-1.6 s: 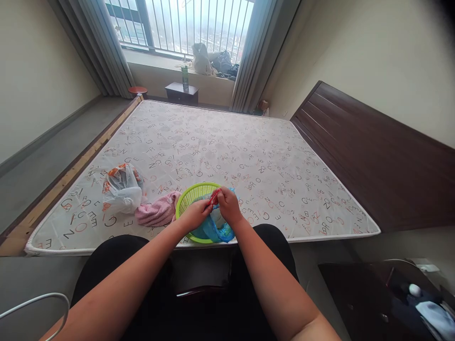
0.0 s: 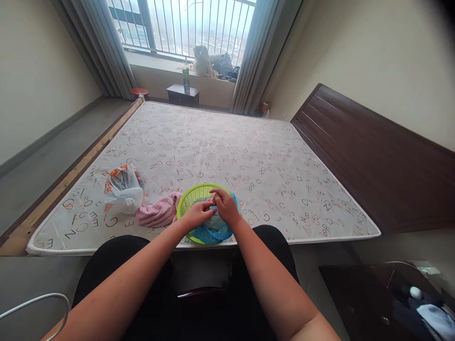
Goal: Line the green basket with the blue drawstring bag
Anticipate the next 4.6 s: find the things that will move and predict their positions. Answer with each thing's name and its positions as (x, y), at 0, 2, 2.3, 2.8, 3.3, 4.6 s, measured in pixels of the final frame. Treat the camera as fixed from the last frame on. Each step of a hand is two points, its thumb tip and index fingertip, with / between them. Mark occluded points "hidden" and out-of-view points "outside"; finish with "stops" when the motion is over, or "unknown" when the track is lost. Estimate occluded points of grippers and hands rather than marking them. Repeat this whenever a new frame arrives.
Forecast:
right hand: (217, 196)/(210, 192) (211, 202)/(203, 201) stops

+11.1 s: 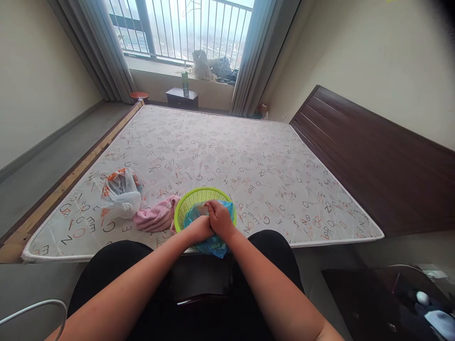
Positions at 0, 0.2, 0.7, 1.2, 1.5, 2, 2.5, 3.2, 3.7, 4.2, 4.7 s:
blue drawstring bag of trash: (210, 230) (210, 230) (210, 225) (208, 225) (208, 225) (207, 224) (208, 226) (207, 227) (207, 227) (210, 221) (210, 221)
right hand: (208, 205)/(203, 208) (213, 201)/(207, 203) (212, 203)/(204, 199) (215, 199)/(215, 199) (206, 210)/(210, 215) (206, 211)/(207, 201) (209, 212)/(208, 213) (209, 206)/(207, 205) (208, 207)/(210, 208) (245, 185)/(247, 187) (246, 185)/(247, 188)

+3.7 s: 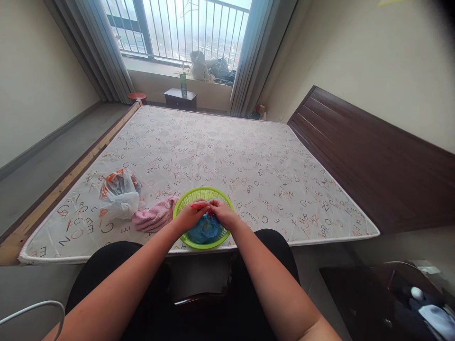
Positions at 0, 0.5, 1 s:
left hand: (211, 207)/(213, 212) (200, 196)/(202, 203) (200, 197)/(200, 205)
right hand: (205, 206)/(208, 207) (242, 184)/(244, 186) (243, 185)/(244, 188)

